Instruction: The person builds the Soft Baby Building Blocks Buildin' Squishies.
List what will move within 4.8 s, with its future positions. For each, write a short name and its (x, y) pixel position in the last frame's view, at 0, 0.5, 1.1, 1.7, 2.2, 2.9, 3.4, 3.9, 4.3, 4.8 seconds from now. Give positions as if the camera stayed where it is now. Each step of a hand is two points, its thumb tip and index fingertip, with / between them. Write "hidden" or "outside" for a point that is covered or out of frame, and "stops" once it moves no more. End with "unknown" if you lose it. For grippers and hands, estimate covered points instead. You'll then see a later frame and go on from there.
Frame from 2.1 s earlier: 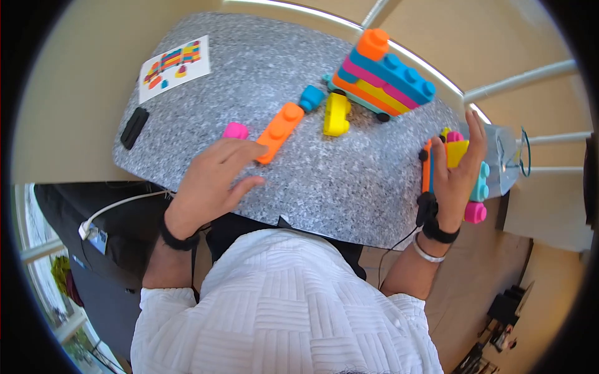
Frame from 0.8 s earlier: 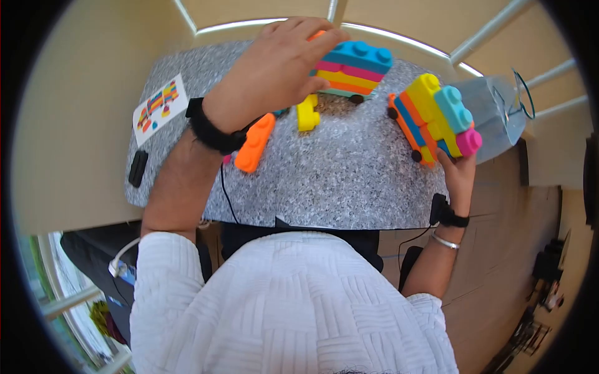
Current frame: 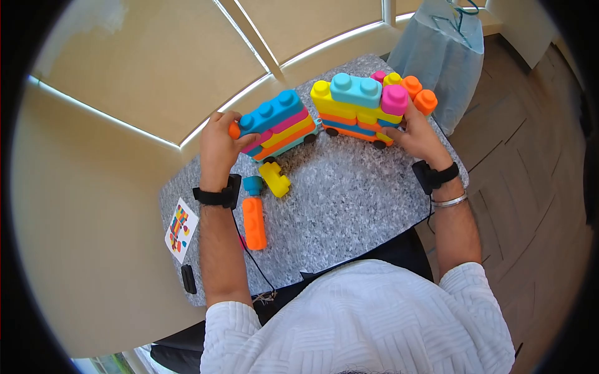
small block train car with orange top and yellow base: (408, 91) (408, 91) (408, 91) (408, 101) (418, 100) (321, 223) (306, 255) (203, 191) (228, 180) (223, 187)
left hand: (256, 135)/(238, 116) (252, 136)/(233, 118) (253, 139)/(237, 122) (256, 142)/(226, 105) (235, 193)/(190, 161) (283, 266)/(252, 214) (297, 273)/(277, 242) (206, 212)/(192, 196) (227, 200)/(215, 182) (225, 207)/(208, 189)
right hand: (382, 129)/(386, 89) (383, 129)/(387, 88) (381, 123)/(390, 90) (409, 112)/(427, 93) (427, 107)/(434, 95) (332, 230)/(314, 202) (307, 259)/(285, 236) (332, 212)/(318, 182) (334, 208)/(318, 182) (328, 217)/(316, 193)

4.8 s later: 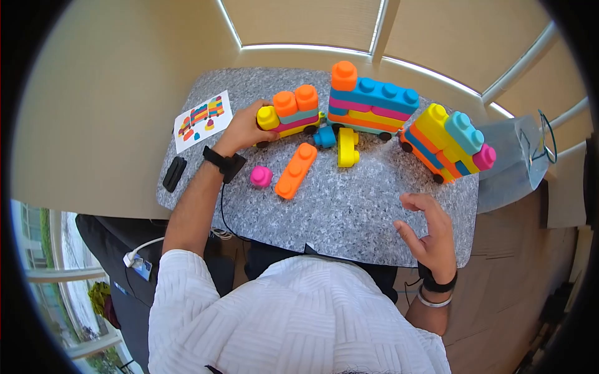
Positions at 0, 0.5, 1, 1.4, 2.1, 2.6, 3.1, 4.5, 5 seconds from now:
small block train car with orange top and yellow base: (289, 115) (277, 121) stops
yellow two-stud block: (348, 148) (348, 148) (346, 157) (392, 191) (389, 200) (389, 200) (389, 200) (389, 198) (398, 200)
blue single-stud block: (325, 137) (325, 137) (325, 137) (325, 137) (343, 153) (352, 218) (332, 225) stops
pink single-stud block: (261, 177) (261, 177) (265, 178) (263, 178) (259, 178) (259, 178) (264, 179) (399, 208) (405, 211)
long orange three-stud block: (296, 171) (296, 171) (296, 171) (296, 171) (296, 171) (296, 171) (296, 171) (275, 169) (283, 175)
left hand: (277, 135)/(272, 105) (254, 159)/(239, 129) (273, 196)/(272, 166) (279, 187)/(281, 158) (332, 171)/(341, 157) (324, 237)/(327, 209) (264, 189)/(266, 166) (271, 195)/(276, 182) (273, 202)/(278, 186)
right hand: (395, 222)/(405, 199) (363, 195)/(359, 166) (347, 178)/(349, 161) (392, 207)/(393, 200) (366, 228)/(371, 212) (343, 232)/(354, 198) (341, 236)/(322, 212) (384, 203)/(402, 192) (391, 214)/(409, 196)

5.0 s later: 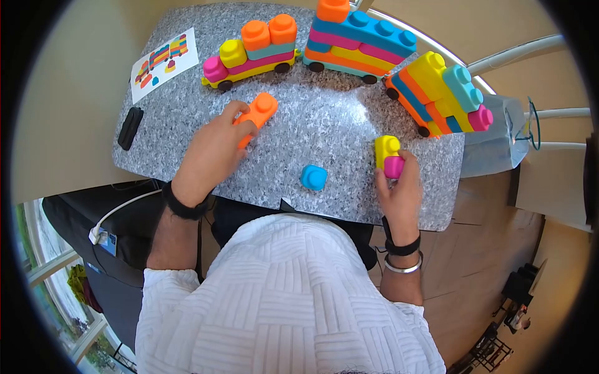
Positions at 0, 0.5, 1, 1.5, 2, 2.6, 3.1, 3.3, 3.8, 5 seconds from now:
yellow two-stud block: (387, 153) (392, 164) stops
pink single-stud block: (394, 166) (394, 178) stops
left hand: (242, 150)/(248, 131) (250, 153)/(247, 131) (252, 169)/(247, 139) (291, 254)/(292, 242) (283, 234)/(288, 218) unknown
right hand: (377, 168)/(400, 150) (376, 177)/(401, 165) (384, 196)/(421, 166) (331, 256)/(345, 236) (320, 239)/(325, 224) stops

